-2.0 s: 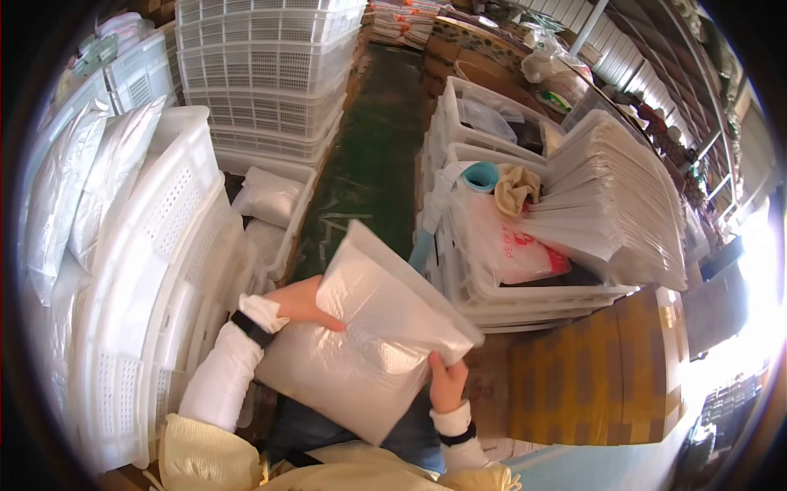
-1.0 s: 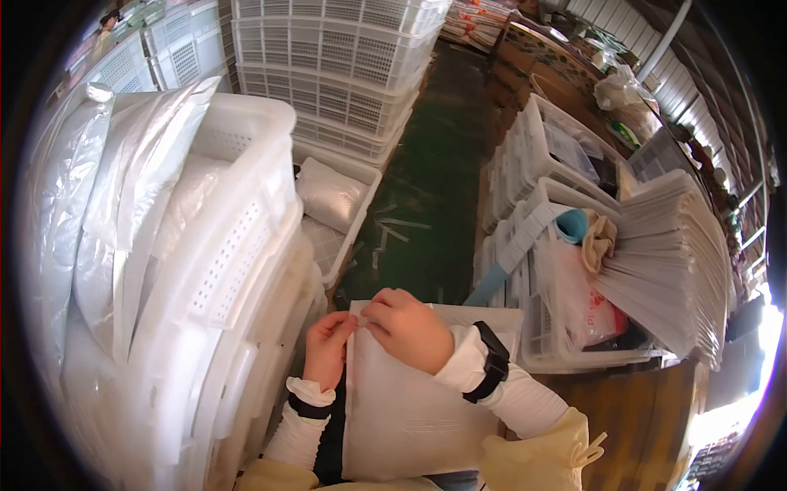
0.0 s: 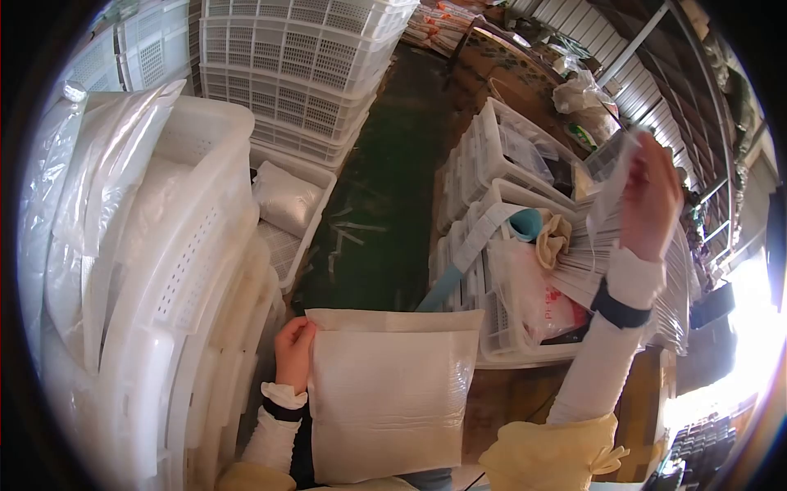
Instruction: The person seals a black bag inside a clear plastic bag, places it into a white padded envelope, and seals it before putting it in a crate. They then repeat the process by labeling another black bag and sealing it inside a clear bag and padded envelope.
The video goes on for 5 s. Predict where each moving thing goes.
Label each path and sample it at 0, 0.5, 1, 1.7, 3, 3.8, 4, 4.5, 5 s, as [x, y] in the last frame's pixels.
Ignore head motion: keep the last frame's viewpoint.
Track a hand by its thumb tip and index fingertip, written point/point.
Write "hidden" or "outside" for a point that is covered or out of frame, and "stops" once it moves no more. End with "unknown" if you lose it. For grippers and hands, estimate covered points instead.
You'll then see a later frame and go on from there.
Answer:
white padded envelope: [391, 393] [376, 385] [376, 382] [393, 387] [412, 439] [414, 442] [412, 445] [404, 443] [406, 440]
thin adhesive liner strip: [611, 190] [371, 241] hidden hidden hidden hidden hidden hidden hidden
left hand: [312, 324]/[316, 322] [307, 333]/[313, 335] [305, 334]/[314, 339] [347, 364]/[345, 342] [343, 429]/[346, 422] [319, 461]/[327, 458] [317, 467]/[326, 465] [317, 459]/[327, 459] [376, 451]/[366, 417]
right hand: [639, 145]/[631, 135] [367, 228]/[367, 224] [377, 226]/[378, 219] [450, 372]/[475, 339] [475, 430]/[469, 419] [500, 450]/[499, 447] [496, 458]/[493, 456] [474, 463]/[472, 457] [413, 482]/[420, 457]

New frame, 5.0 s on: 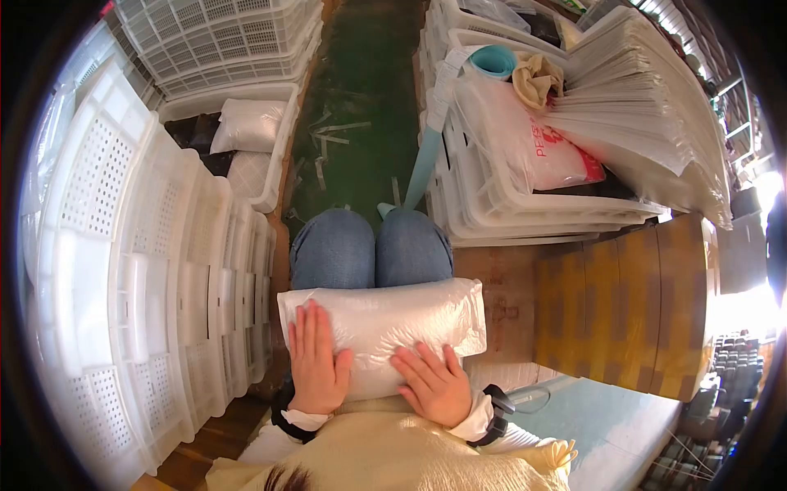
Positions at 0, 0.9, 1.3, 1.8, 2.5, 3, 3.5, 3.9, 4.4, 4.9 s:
white padded envelope: [381, 336] [385, 257] [345, 154] [300, 116] [244, 13] [198, 15] [215, 62] [215, 135] [234, 175] [231, 177]
left hand: [347, 352]/[324, 310] [352, 282]/[301, 221] [318, 140]/[280, 122] [275, 107]/[249, 107] [161, 22]/[186, 44] outside/[147, 53] [186, 48]/[184, 84] [184, 130]/[196, 161] [210, 175]/[219, 201] [223, 173]/[230, 179]
right hand: [401, 392]/[402, 357] [430, 284]/[452, 241] [388, 144]/[390, 135] [338, 84]/[334, 88] outside outside [207, 32]/[221, 42] [208, 113]/[223, 114] [225, 154]/[232, 149] [224, 160]/[237, 151]

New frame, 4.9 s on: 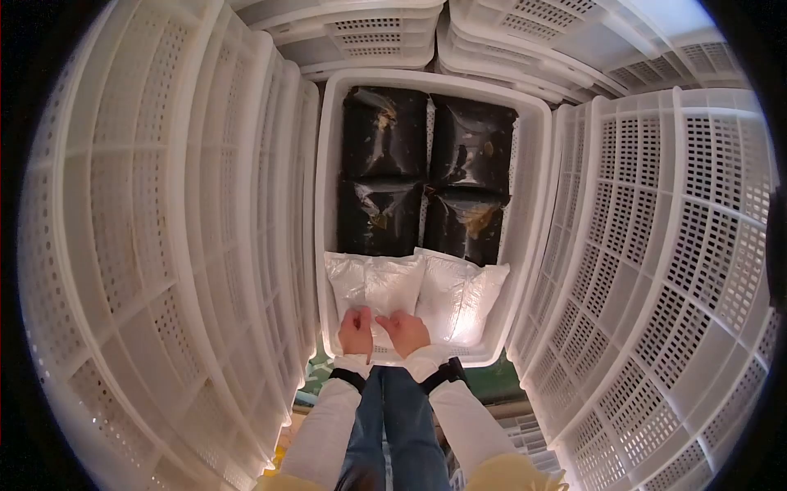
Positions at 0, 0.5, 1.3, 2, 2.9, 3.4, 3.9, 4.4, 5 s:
filled black bag: [379, 217] [379, 217] [382, 214] [384, 215] [374, 220] [352, 244] [403, 279] [469, 422] outside
left hand: [366, 308]/[359, 315] [372, 299]/[368, 310] [368, 236]/[349, 223] [383, 199]/[368, 185] [421, 205]/[405, 192] [406, 268]/[399, 256] [370, 225]/[400, 220] [445, 442]/[401, 387] unknown
right hand: [379, 317]/[395, 327] [390, 295]/[398, 301] [395, 211]/[423, 197] [398, 204]/[418, 196] [390, 232]/[411, 201] [379, 273]/[389, 239] [411, 315]/[441, 280] [516, 449]/[512, 399] outside

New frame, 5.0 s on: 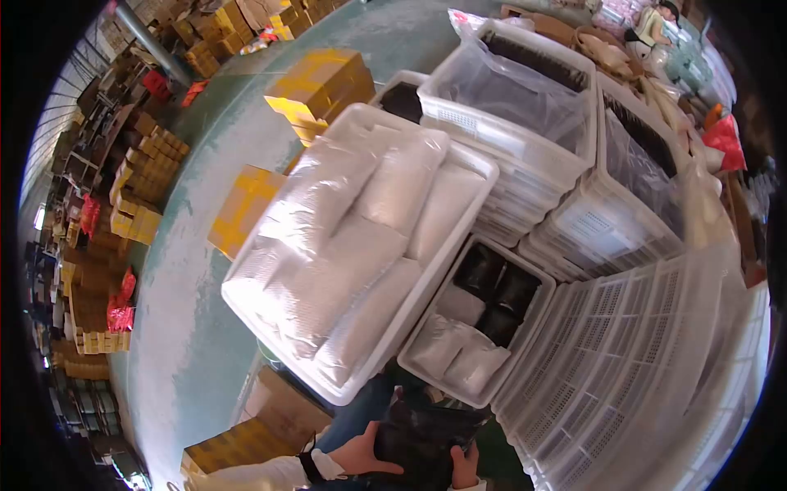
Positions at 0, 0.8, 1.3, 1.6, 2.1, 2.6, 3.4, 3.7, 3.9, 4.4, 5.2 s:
filled black bag: [424, 444] [324, 444] [290, 447] [308, 422] [323, 416] [308, 414] stops
white printed label: hidden hidden hidden hidden hidden hidden [371, 479] [349, 461] [344, 463] [334, 465] [302, 442]
left hand: [404, 470]/[379, 428] [286, 458]/[310, 406] [277, 449]/[287, 416] [299, 422]/[311, 395] [316, 406]/[332, 392] [310, 395]/[323, 390] [342, 432]/[352, 426] [355, 455]/[365, 457] [353, 454]/[359, 456] [342, 450]/[346, 453] [332, 417]/[342, 423]
right hand: [447, 445]/[456, 432] [342, 467]/[348, 458] [296, 458]/[304, 456] [305, 433]/[310, 431] [317, 425]/[328, 432] [306, 429]/[301, 433] [374, 470]/[380, 475] [354, 469]/[360, 473] [344, 464]/[350, 471] [333, 454]/[335, 461] [294, 440]/[297, 443]

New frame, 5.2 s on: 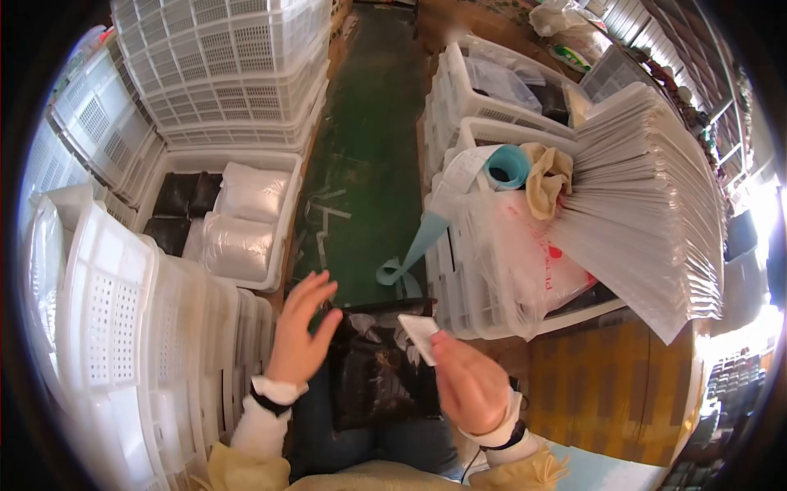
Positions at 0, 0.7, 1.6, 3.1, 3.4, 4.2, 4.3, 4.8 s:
filled black bag: [384, 365] [379, 359] [386, 364] [388, 383] stops
white printed label: [421, 336] [386, 373] [382, 369] [386, 377] stops
clear zip plastic bag: [494, 258] [494, 258] [494, 258] [558, 357] [434, 338] [327, 229] [346, 236] [423, 256]
left hand: [336, 314]/[332, 285] [360, 381]/[363, 362] [413, 421]/[407, 374] [396, 428]/[385, 363] [354, 371]/[352, 360] [213, 225]/[189, 202] [262, 257]/[227, 219] [410, 356]/[411, 334]
right hand: [447, 361]/[443, 347] [383, 408]/[382, 386] [509, 354]/[512, 334] [631, 432]/[651, 422] [558, 337]/[593, 314] [439, 307]/[424, 308] [443, 312]/[427, 314] [438, 334]/[436, 332]

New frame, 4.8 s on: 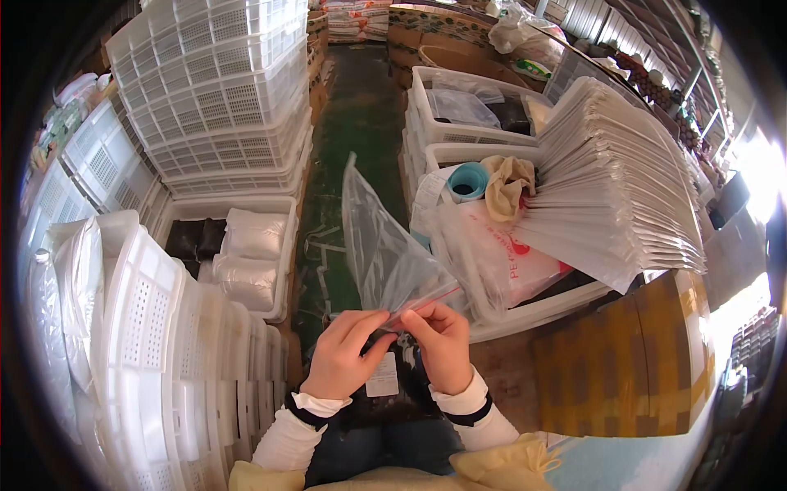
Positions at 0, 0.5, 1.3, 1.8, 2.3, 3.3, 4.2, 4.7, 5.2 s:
clear zip plastic bag: [391, 258] [419, 258] [397, 286] [379, 299] [378, 296] [380, 296] [366, 319] [330, 244] [286, 264]
left hand: [389, 339]/[384, 315] [383, 316]/[388, 298] [386, 338]/[377, 329] [380, 336]/[380, 331] [377, 332]/[376, 327] [379, 333]/[375, 325] [374, 285]/[400, 256] [245, 206]/[244, 200] [224, 283]/[234, 270]
right hand: [407, 316]/[406, 315] [401, 309]/[396, 306] [393, 329]/[393, 331] [388, 335]/[390, 336] [394, 330]/[394, 326] [388, 324]/[384, 326] [387, 317]/[386, 306] [414, 299]/[416, 277] [414, 330]/[430, 303]

